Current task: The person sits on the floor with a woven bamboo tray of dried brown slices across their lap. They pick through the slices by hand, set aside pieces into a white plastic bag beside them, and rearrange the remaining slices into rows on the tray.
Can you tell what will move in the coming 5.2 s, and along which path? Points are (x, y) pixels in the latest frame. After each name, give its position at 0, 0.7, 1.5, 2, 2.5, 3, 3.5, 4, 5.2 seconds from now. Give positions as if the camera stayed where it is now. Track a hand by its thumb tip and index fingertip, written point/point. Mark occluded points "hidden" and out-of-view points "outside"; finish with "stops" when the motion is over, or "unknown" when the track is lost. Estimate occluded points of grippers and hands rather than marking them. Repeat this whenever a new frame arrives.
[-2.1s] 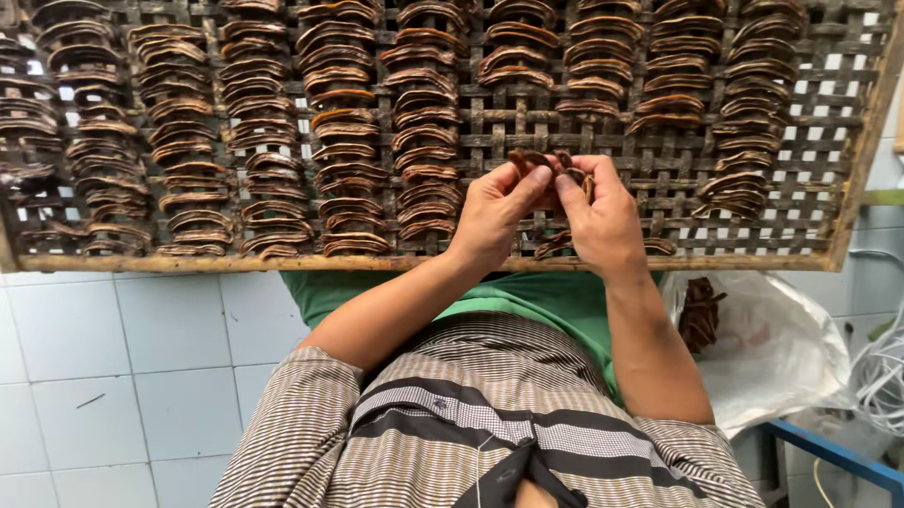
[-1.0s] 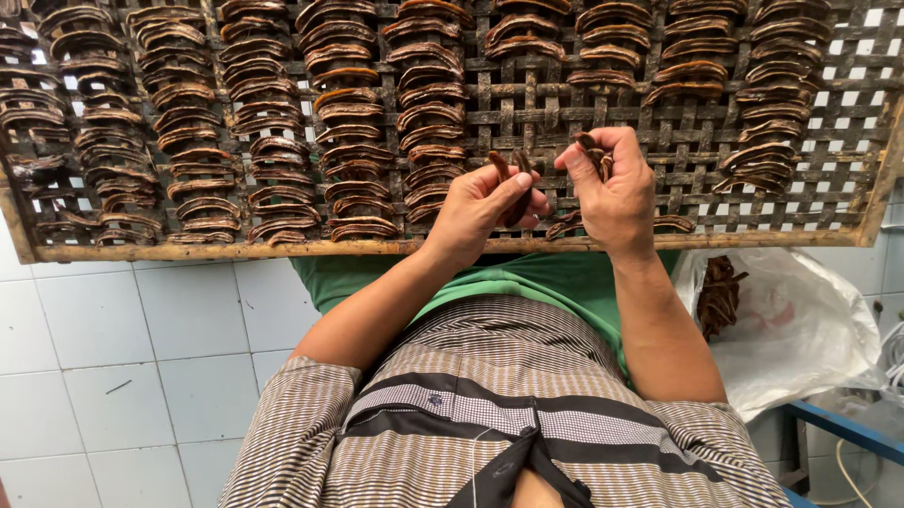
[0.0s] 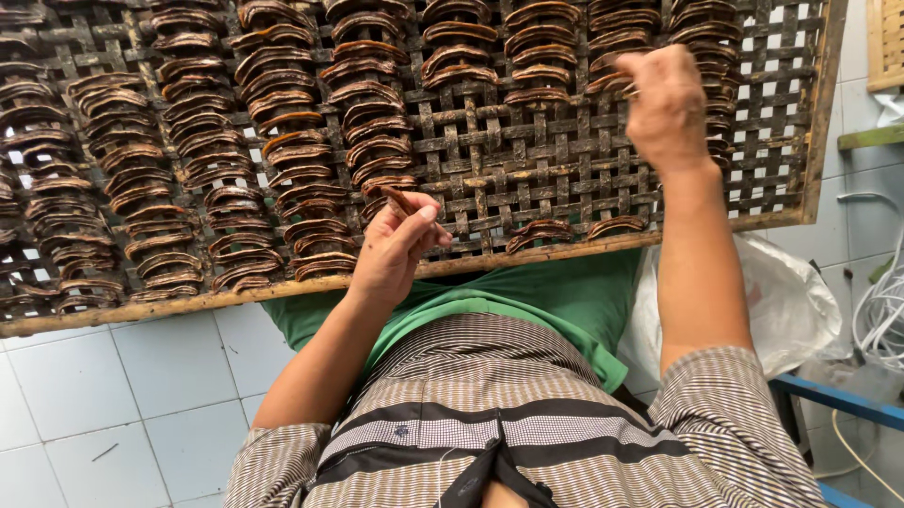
bunch of dried brown slices: (404, 209) (414, 212) (418, 215) (400, 191) (446, 162) (459, 161) (480, 112) (505, 121) (407, 237)
small handful of dried brown slices: (621, 71) (623, 56) (530, 102) (550, 43) (474, 129) (489, 142) hidden hidden hidden
left hand: (426, 212)/(432, 207) (438, 212)/(438, 206) (429, 214)/(434, 195) (410, 195)/(419, 179) (444, 155)/(454, 148) (460, 155)/(470, 137) (479, 113)/(498, 104) (517, 129)/(499, 110) (399, 228)/(423, 214)
right hand: (644, 77)/(626, 65) (649, 64)/(632, 53) (558, 109)/(536, 93) (560, 50)/(567, 36) (462, 148)/(461, 127) (483, 157)/(481, 133) (503, 116)/(500, 99) (567, 101)/(502, 101) (555, 58)/(557, 54)

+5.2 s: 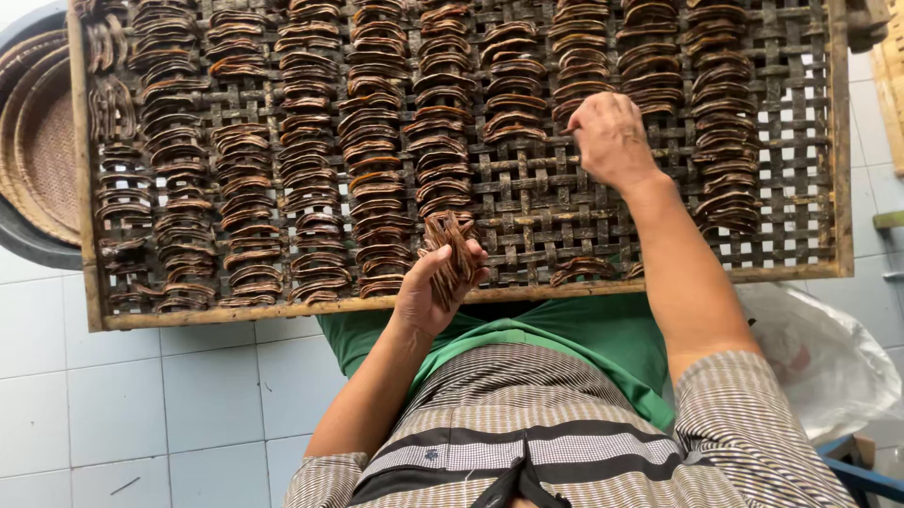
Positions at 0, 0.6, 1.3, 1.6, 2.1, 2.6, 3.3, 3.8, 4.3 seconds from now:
bunch of dried brown slices: (449, 258) (434, 255) (438, 253) (437, 254) (433, 252) (431, 252) stops
stack of dried brown slices: (511, 73) (511, 73) (520, 68) (519, 73) (516, 53) (514, 46) (541, 50) (523, 14) (519, 52)
left hand: (444, 248)/(465, 241) (442, 250)/(449, 248) (445, 253)/(451, 243) (444, 255)/(455, 246) (440, 254)/(447, 243) (437, 251)/(446, 242) (436, 245)/(441, 224) (430, 241)/(435, 228) (432, 244)/(438, 232)
right hand: (581, 126)/(583, 123) (593, 97)/(591, 95) (541, 79)/(541, 76) (528, 84)/(517, 74) (529, 48)/(521, 35) (527, 37)/(519, 25) (559, 47)/(551, 28) (542, 26)/(526, 9) (529, 50)/(521, 38)

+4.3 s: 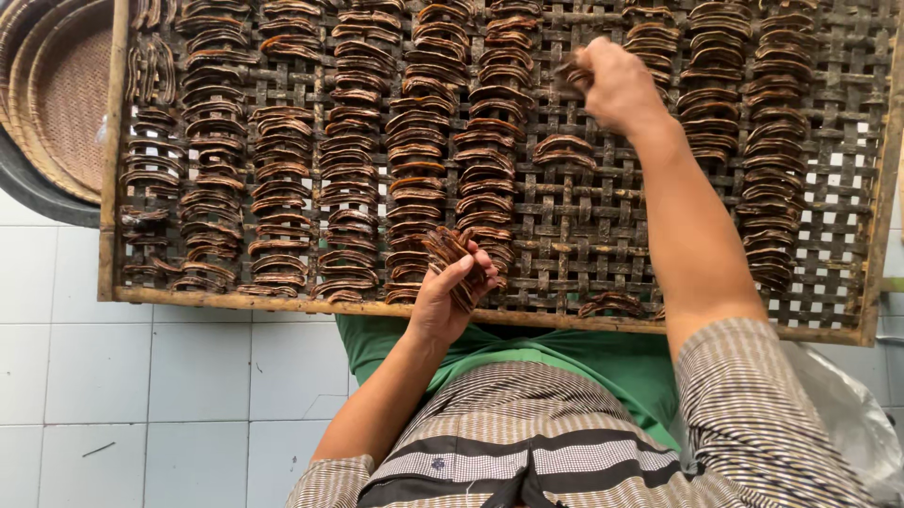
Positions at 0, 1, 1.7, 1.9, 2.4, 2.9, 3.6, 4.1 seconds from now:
bunch of dried brown slices: (456, 262) (472, 215) (434, 251) (431, 252) (431, 256) (431, 256) (492, 256) (476, 249)
stack of dried brown slices: (576, 73) (520, 199) hidden hidden hidden hidden hidden hidden
small stack of curved dried slices: (565, 151) (565, 151) (557, 145) (554, 148) (551, 150) (597, 130) (631, 130) (630, 128)
left hand: (465, 259)/(471, 246) (499, 221)/(488, 204) (453, 243)/(446, 231) (449, 244)/(443, 231) (446, 248)/(440, 235) (449, 249)/(441, 235) (518, 276)/(516, 241) (495, 254)/(494, 242)
right hand: (589, 74)/(583, 60) (526, 212)/(519, 203) (575, 140)/(572, 132) (577, 139)/(558, 132) (570, 143)/(546, 138) (600, 118)/(601, 111) (648, 129)/(635, 124) (652, 131)/(645, 113)

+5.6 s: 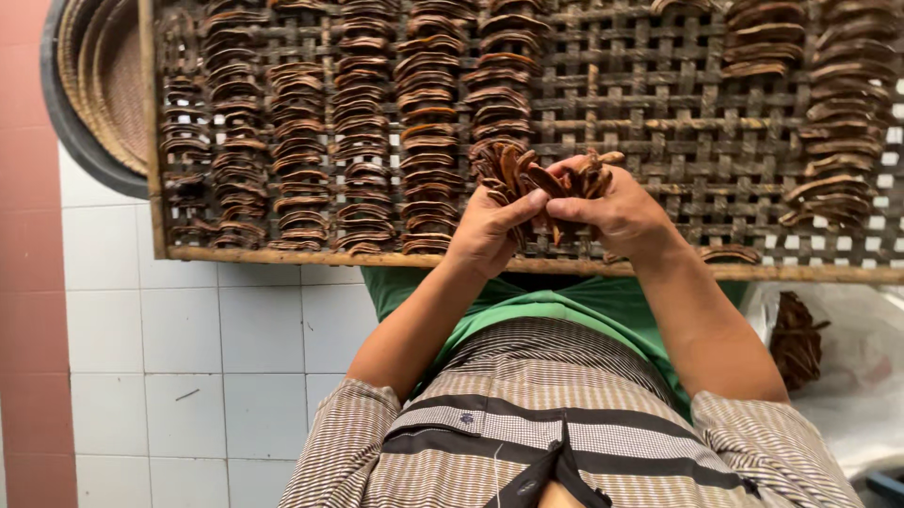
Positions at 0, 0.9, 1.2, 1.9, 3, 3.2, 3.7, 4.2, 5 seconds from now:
bunch of dried brown slices: (508, 181) (887, 356) (819, 346) hidden hidden hidden hidden hidden hidden
bunch of dried brown slices: hidden hidden hidden hidden hidden hidden hidden (811, 216) (672, 242)
white plastic bag: (826, 370) (826, 370) (826, 370) (900, 395) (862, 389) (838, 377) (853, 384) stops
left hand: (537, 193)/(539, 175) (765, 371)/(788, 327) (739, 374)/(797, 373) (782, 384)/(777, 354) (782, 314)/(835, 301) (764, 316)/(816, 298) (747, 285)/(779, 266) (609, 243)/(624, 225) (684, 238)/(683, 237)
right hand: (555, 204)/(545, 183) (874, 362)/(883, 329) (845, 330)/(827, 322) (822, 326)/(851, 326) (741, 341)/(801, 315) (729, 407)/(766, 368) (847, 282)/(850, 271) (837, 216)/(848, 212) (808, 227)/(793, 212)

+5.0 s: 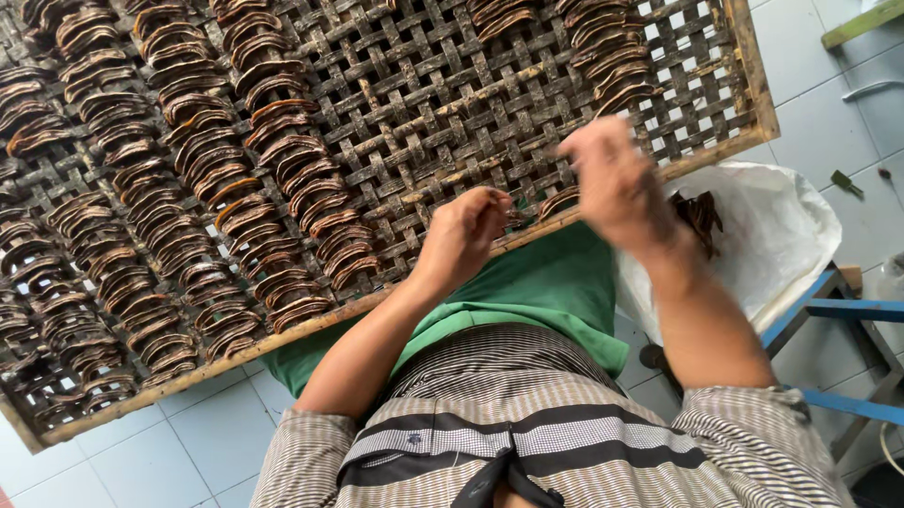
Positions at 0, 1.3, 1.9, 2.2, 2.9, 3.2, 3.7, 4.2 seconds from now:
bunch of dried brown slices: (497, 212) (475, 193) (435, 220) (423, 231) (423, 247) (421, 246) (415, 238) (403, 233)
few reddish-brown dried slices: (517, 217) (517, 217) (517, 217) (517, 217) (517, 217) (517, 217) (517, 217) (481, 231)
left hand: (504, 205)/(505, 202) (493, 185)/(509, 160) (433, 200)/(453, 196) (427, 213)/(443, 218) (440, 237)/(454, 243) (436, 241)/(451, 232) (434, 246)/(443, 234) (434, 236)/(439, 233)
right hand: (594, 152)/(575, 145) (555, 177)/(559, 168) (444, 188)/(452, 169) (420, 192)/(431, 189) (420, 226)/(424, 215) (457, 177)/(468, 179) (495, 217)/(484, 205) (489, 223)/(488, 209)

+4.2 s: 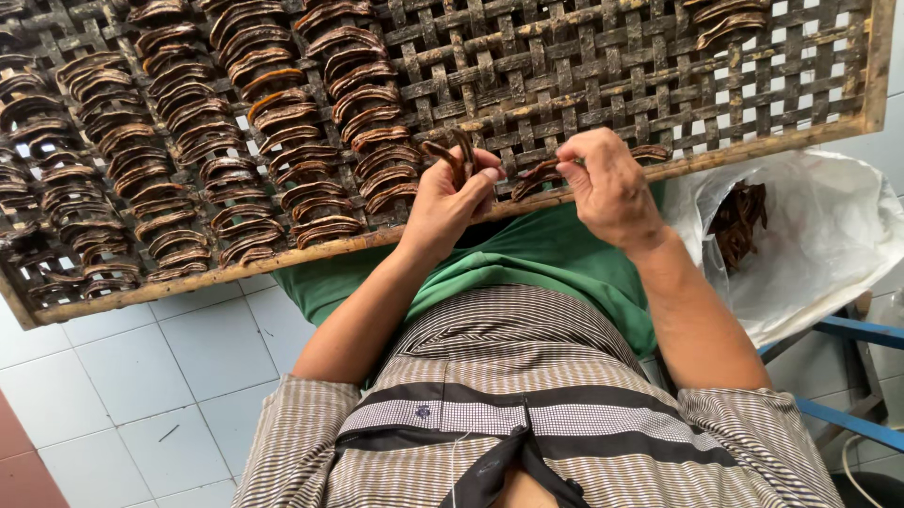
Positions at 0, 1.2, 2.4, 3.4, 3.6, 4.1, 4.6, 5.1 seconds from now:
bunch of dried brown slices: (458, 162) (497, 176) (488, 153) (453, 151) (453, 158) (447, 156) (454, 155) (440, 162)
left hand: (491, 172)/(496, 170) (531, 193)/(527, 189) (495, 127)/(511, 143) (453, 115)/(460, 130) (454, 119)/(462, 136) (446, 123)/(456, 133) (453, 120)/(463, 126) (439, 129)/(446, 137)
right hand: (554, 168)/(560, 150) (547, 188)/(545, 178) (566, 172)/(585, 162) (726, 60)/(730, 35) (730, 37)/(721, 32) (742, 18)/(744, 15) (718, 12)/(721, 2) outside

